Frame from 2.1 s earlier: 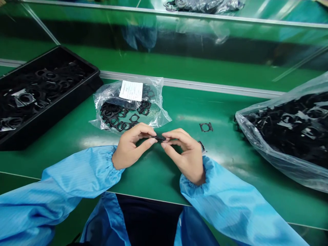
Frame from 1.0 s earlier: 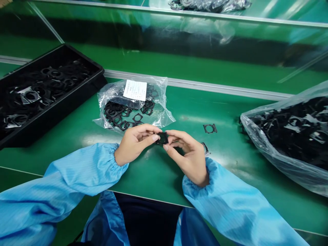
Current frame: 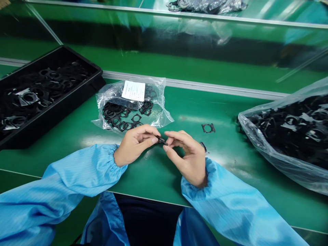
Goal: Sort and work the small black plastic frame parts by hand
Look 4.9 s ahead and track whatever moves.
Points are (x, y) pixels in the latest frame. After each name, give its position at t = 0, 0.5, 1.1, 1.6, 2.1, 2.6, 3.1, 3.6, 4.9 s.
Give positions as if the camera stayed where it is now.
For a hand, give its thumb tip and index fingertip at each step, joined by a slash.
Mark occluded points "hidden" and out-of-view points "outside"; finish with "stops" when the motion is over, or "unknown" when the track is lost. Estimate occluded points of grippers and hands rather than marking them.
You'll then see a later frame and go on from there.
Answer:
black plastic frame assembly: (161, 141) (148, 118) hidden hidden hidden hidden hidden hidden hidden
black square frame with tabs: (208, 128) (208, 128) (208, 128) (201, 126) (196, 125) (168, 137) (165, 131) (162, 137) (161, 139)
small black plastic ring insert: hidden hidden hidden hidden hidden (146, 115) (156, 132) (162, 137) (161, 139)
left hand: (160, 138)/(157, 135) (143, 119)/(144, 117) (26, 84)/(38, 88) (127, 123)/(134, 121) (139, 110)/(142, 111) (154, 116)/(152, 109) (158, 128)/(156, 125) (161, 136)/(162, 137) (160, 136)/(160, 138)
right hand: (164, 144)/(162, 133) (164, 136)/(165, 124) (160, 144)/(157, 141) (200, 130)/(191, 123) (197, 121)/(193, 121) (168, 134)/(169, 133) (171, 132)/(174, 130) (162, 137)/(167, 136) (160, 138)/(164, 138)

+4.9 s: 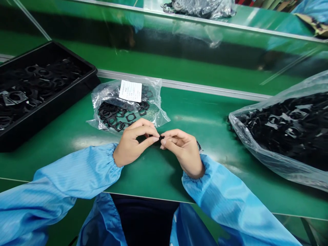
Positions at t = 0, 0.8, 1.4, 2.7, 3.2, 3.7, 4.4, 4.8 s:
left hand: (158, 136)/(159, 137) (157, 135)/(153, 134) (156, 133)/(153, 133) (157, 136)/(157, 136) (157, 137)/(157, 137) (158, 139)/(158, 140) (159, 138)/(158, 138) (158, 139)/(155, 136)

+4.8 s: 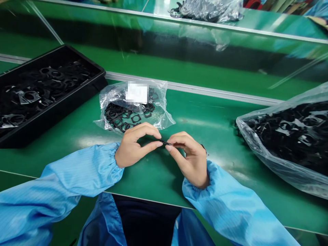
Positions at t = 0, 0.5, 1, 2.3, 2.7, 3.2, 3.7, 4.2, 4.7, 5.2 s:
left hand: (163, 143)/(160, 140) (161, 142)/(159, 139) (162, 143)/(161, 140) (162, 142)/(162, 140) (163, 137)/(160, 130) (164, 140)/(157, 141) (165, 147)/(162, 149) (164, 141)/(160, 147) (163, 141)/(161, 144) (161, 141)/(161, 143)

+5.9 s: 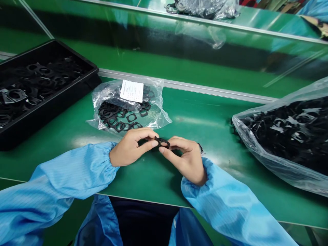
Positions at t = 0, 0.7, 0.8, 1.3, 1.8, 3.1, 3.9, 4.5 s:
small black plastic ring insert: (162, 142) (160, 142) (161, 142) (161, 144) (160, 149) (159, 143) (160, 144) (160, 148)
left hand: (158, 140)/(157, 143) (158, 142)/(155, 147) (158, 143)/(154, 149) (160, 145)/(154, 151) (160, 147)/(154, 152) (158, 144)/(151, 149) (159, 148)/(157, 147) (160, 149)/(156, 149)

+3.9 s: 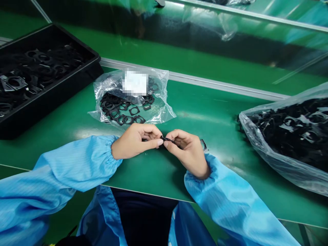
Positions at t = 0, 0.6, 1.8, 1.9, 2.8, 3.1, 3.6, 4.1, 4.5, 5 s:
left hand: (163, 143)/(160, 142) (164, 144)/(160, 144) (166, 143)/(161, 141) (167, 144)/(162, 141) (169, 137)/(161, 135) (167, 139)/(162, 136) (166, 135)/(161, 137) (168, 136)/(163, 139) (164, 141)/(160, 140) (166, 142)/(162, 139)
right hand: (160, 140)/(166, 144) (159, 142)/(167, 146) (160, 140)/(167, 143) (160, 139)/(167, 144) (166, 135)/(169, 137) (166, 135)/(168, 138) (167, 135)/(169, 140) (166, 135)/(169, 144) (164, 137)/(166, 137) (164, 138)/(167, 139)

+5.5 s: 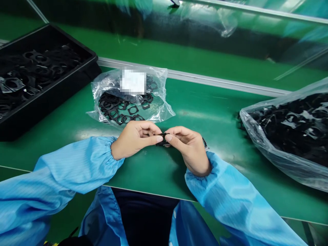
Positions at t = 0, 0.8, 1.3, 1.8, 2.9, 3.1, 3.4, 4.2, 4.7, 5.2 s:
right hand: (163, 137)/(167, 136) (167, 132)/(169, 137) (162, 137)/(167, 139) (161, 135)/(165, 138) (162, 138)/(163, 141) (161, 139)/(162, 143) (161, 137)/(163, 142) (164, 133)/(165, 142) (159, 140)/(165, 146) (159, 138)/(164, 148)

